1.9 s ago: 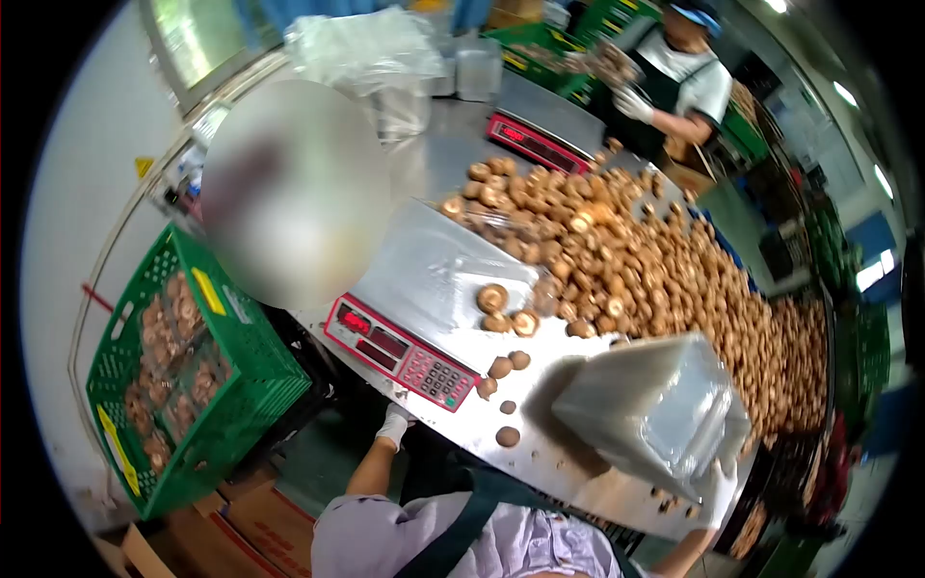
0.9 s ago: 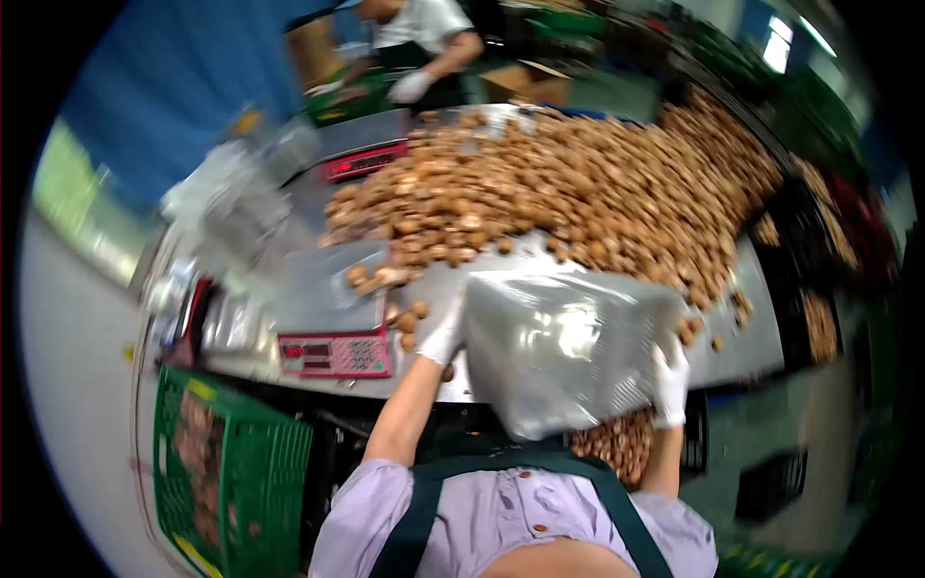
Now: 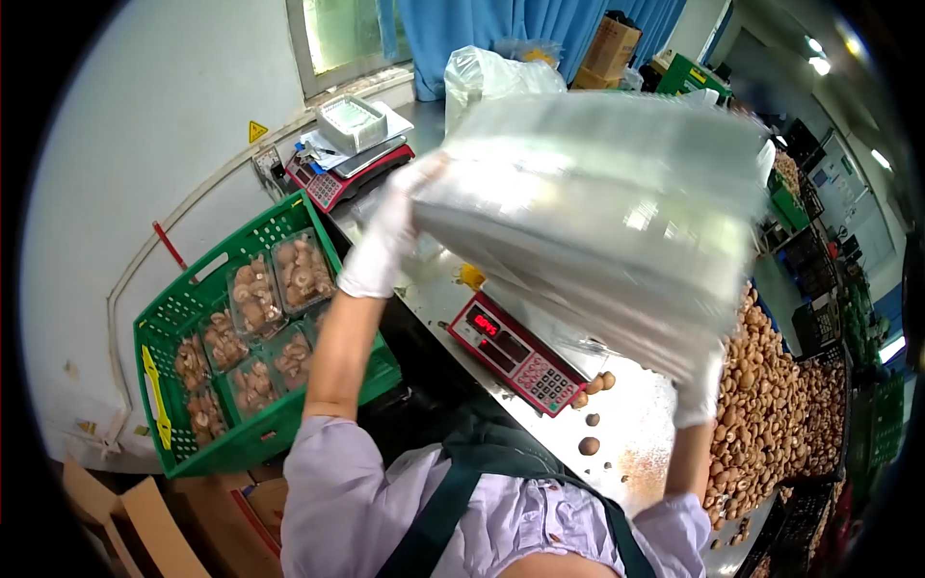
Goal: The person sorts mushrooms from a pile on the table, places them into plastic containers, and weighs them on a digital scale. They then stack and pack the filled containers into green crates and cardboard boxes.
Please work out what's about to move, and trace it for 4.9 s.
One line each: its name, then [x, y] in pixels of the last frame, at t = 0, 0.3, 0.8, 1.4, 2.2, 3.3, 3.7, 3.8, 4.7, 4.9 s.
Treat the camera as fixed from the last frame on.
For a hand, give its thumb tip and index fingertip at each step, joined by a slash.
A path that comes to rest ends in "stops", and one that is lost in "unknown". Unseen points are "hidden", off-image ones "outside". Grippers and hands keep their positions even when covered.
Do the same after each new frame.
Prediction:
stack of clear plastic containers: [593, 220] [459, 144] [415, 151] [423, 156] [431, 185] stops
clear plastic clamshell container: [607, 318] [607, 318] [607, 318] [607, 318] [602, 318] [546, 307] stops
left hand: [441, 157]/[457, 154] [337, 128]/[354, 130] [350, 148]/[369, 156] [355, 143]/[370, 144] [310, 131]/[305, 135] [624, 414]/[635, 403] [610, 413]/[624, 382] [622, 413]/[636, 384] [738, 452]/[758, 440] [742, 467]/[761, 457]
right hand: [695, 332]/[689, 315] [555, 205]/[550, 196] [464, 161]/[495, 150] [455, 209]/[481, 194] [632, 304]/[640, 302] [591, 414]/[603, 395] [642, 430]/[655, 423] [647, 447]/[660, 441] [734, 508]/[736, 508] [744, 482]/[747, 483]

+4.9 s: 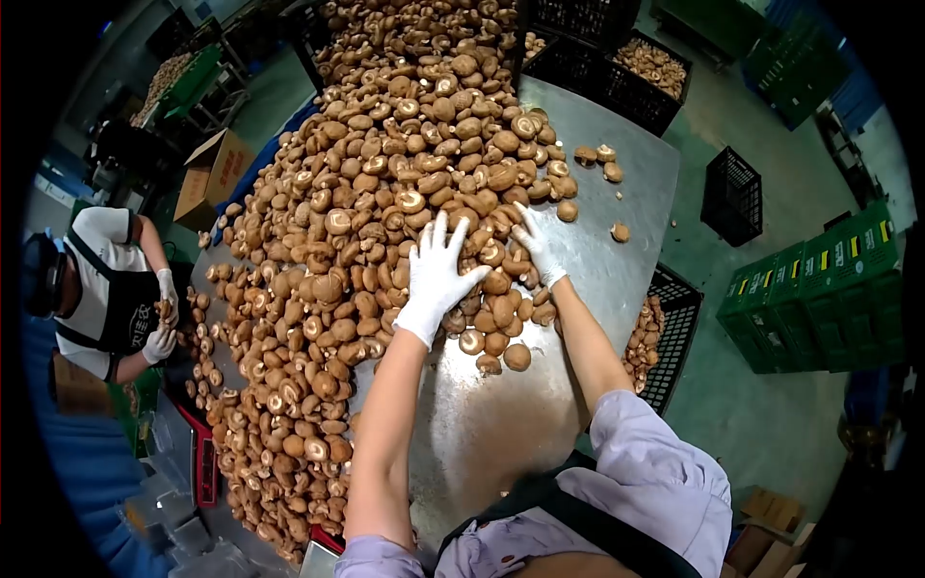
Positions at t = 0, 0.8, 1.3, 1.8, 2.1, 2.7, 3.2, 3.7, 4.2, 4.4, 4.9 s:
handful of brown mushrooms: hidden hidden hidden hidden hidden hidden hidden [439, 478] [435, 477] [430, 501] [445, 515]
left hand: [485, 269]/[465, 219] [402, 414]/[381, 384] [386, 512]/[349, 512] [445, 497]/[402, 484] [373, 469]/[345, 461] [474, 506]/[444, 492] [451, 491]/[424, 479] [471, 480]/[447, 456] [464, 473]/[447, 453] [439, 506]/[417, 487] [429, 534]/[442, 511]
right hand: [513, 226]/[516, 205] [404, 357]/[390, 333] [446, 335]/[437, 312] [480, 377]/[474, 352] [369, 437]/[347, 412] [498, 461]/[484, 432] [503, 398]/[496, 388] [487, 443]/[472, 411] [498, 481]/[476, 442] [491, 470]/[476, 439] [490, 465]/[482, 434]

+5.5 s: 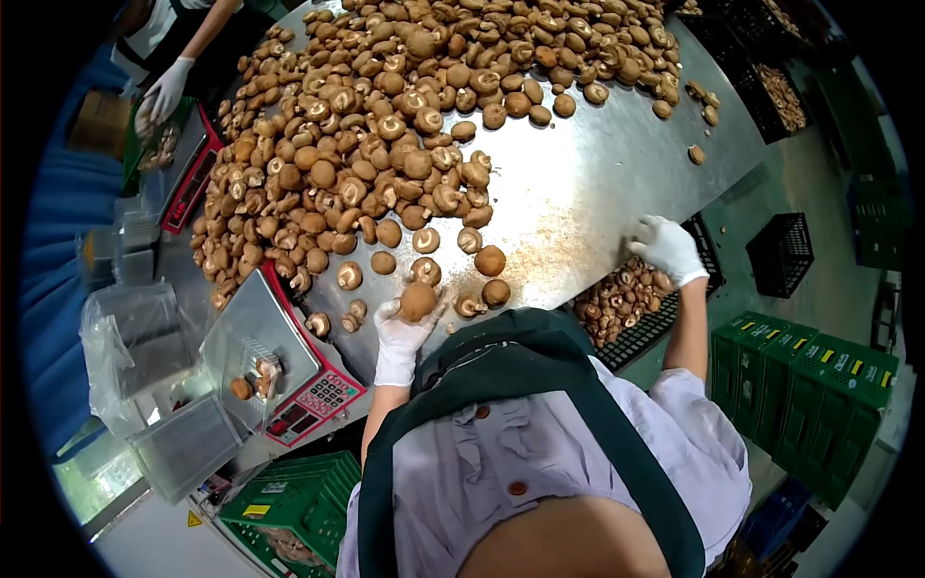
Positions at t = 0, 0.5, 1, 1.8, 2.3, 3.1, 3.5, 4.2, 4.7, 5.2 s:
handful of brown mushrooms: [416, 302] [401, 323] [424, 278] [412, 282] [378, 291] [257, 363] [257, 367] [254, 363] [255, 363] [246, 362]
brown mushroom: [490, 260] [505, 237] [505, 223] [459, 267] [394, 294] hidden hidden hidden hidden hidden
left hand: [392, 304]/[408, 276] [385, 310]/[394, 301] [436, 288]/[417, 258] [368, 292]/[410, 259] [321, 322]/[357, 271] [234, 373]/[223, 369] [241, 402]/[229, 398] [224, 393]/[237, 404] [224, 391]/[231, 399] [235, 373]/[220, 366]
right hand: [628, 243]/[638, 223] [505, 249]/[505, 222] [493, 233]/[497, 208] [452, 290]/[449, 251] [441, 281]/[429, 237] [455, 273]/[441, 245] [457, 274]/[447, 251] [454, 282]/[446, 263] [451, 281]/[447, 265] [466, 210]/[466, 190]

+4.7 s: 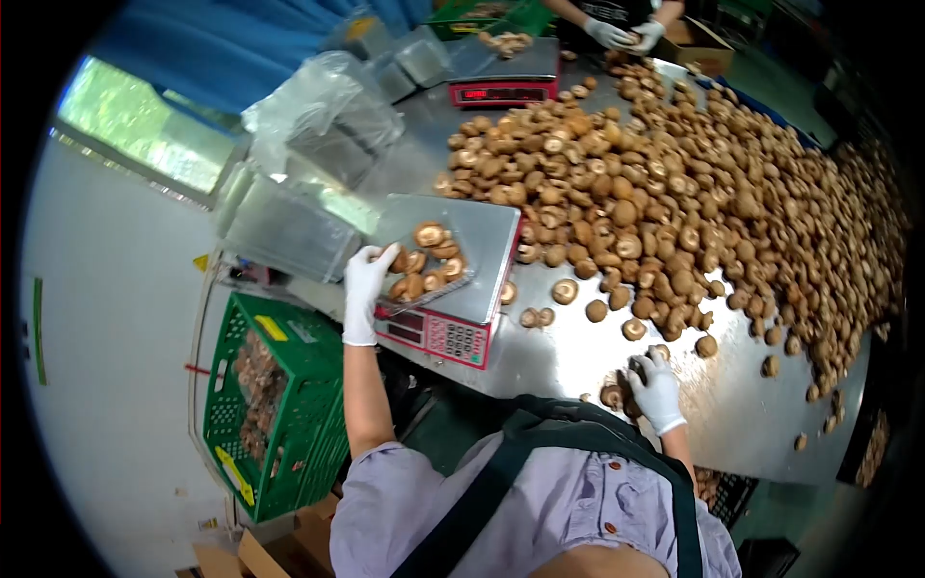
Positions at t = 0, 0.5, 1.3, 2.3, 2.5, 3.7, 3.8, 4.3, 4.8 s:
few brown mushrooms: hidden hidden hidden hidden [616, 332] [568, 349] [548, 334] [376, 257] [385, 270]
few brown mushrooms: hidden hidden hidden [661, 324] [681, 323] [616, 296] [626, 298] [502, 252] [456, 264]
left hand: [393, 247]/[386, 257] [435, 254]/[429, 235] [620, 341]/[633, 336] [627, 348]/[646, 317] [614, 357]/[626, 332] [570, 327]/[582, 325] [554, 318]/[562, 314] [384, 254]/[363, 233] [343, 263]/[343, 252]
right hand: [631, 374]/[637, 361] [684, 344]/[695, 332] [692, 336]/[700, 330] [662, 328]/[673, 315] [678, 325]/[687, 316] [604, 305]/[622, 290] [616, 306]/[631, 289] [482, 273]/[480, 225] [508, 266]/[526, 241]

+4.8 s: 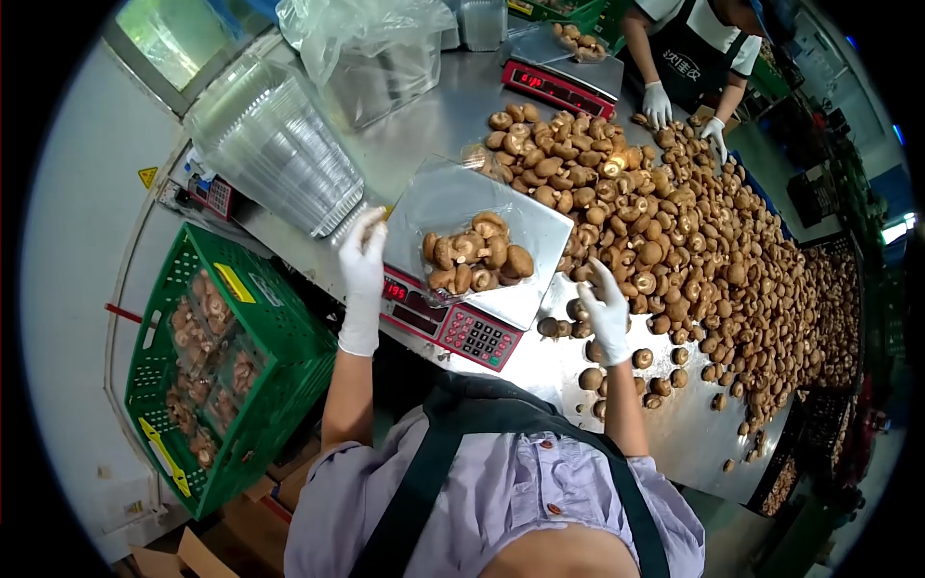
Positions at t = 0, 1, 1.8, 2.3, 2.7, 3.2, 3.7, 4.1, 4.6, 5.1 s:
clear plastic clamshell container: [473, 256] [471, 245] [482, 255] [471, 319] [446, 284] [155, 357] [169, 369] [145, 367] hidden hidden
handful of brown mushrooms: [477, 249] [474, 243] [481, 255] [472, 319] [446, 284] [156, 359] [167, 366] [145, 367] hidden hidden
left hand: [382, 227]/[382, 213] [395, 181]/[402, 170] [431, 293]/[429, 285] [425, 294]/[415, 271] [406, 316]/[418, 272] [136, 373]/[131, 361] [174, 359]/[162, 374] [163, 249]/[150, 236] [242, 127]/[245, 121] [133, 93]/[145, 78]
right hand: [578, 285]/[591, 262] [545, 261]/[553, 232] [538, 292]/[539, 282] [537, 294]/[542, 290] [466, 341]/[469, 305] [433, 335]/[429, 323] [428, 333]/[424, 321] [432, 327]/[431, 316] [476, 335]/[478, 325] [512, 369]/[517, 365]

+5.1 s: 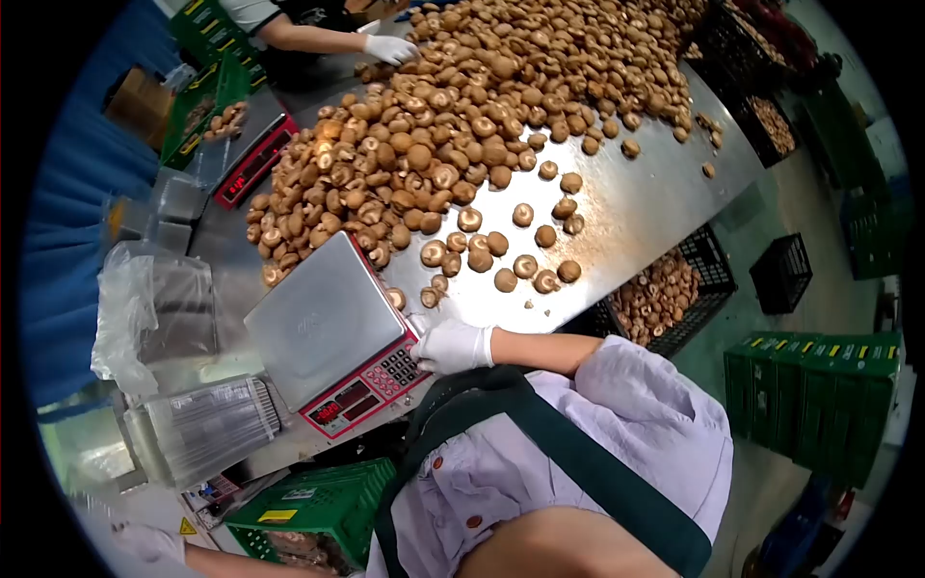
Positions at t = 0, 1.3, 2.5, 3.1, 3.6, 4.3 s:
clear plastic clamshell container: [98, 516] [319, 320] stops
handful of brown mushrooms: hidden [490, 251] [473, 281] [460, 271] [449, 219] [342, 317]
brown mushroom: hidden hidden [461, 192] [680, 221] hidden hidden
left hand: [118, 513]/[111, 500] [510, 249]/[509, 230] [446, 265]/[469, 255] [436, 253]/[452, 241] [434, 188]/[444, 195] [349, 311]/[333, 300]
right hand: [424, 368]/[426, 359] [551, 174]/[547, 184] [471, 200]/[458, 185] [677, 235]/[678, 224] [536, 174]/[531, 160] [501, 181]/[493, 191]

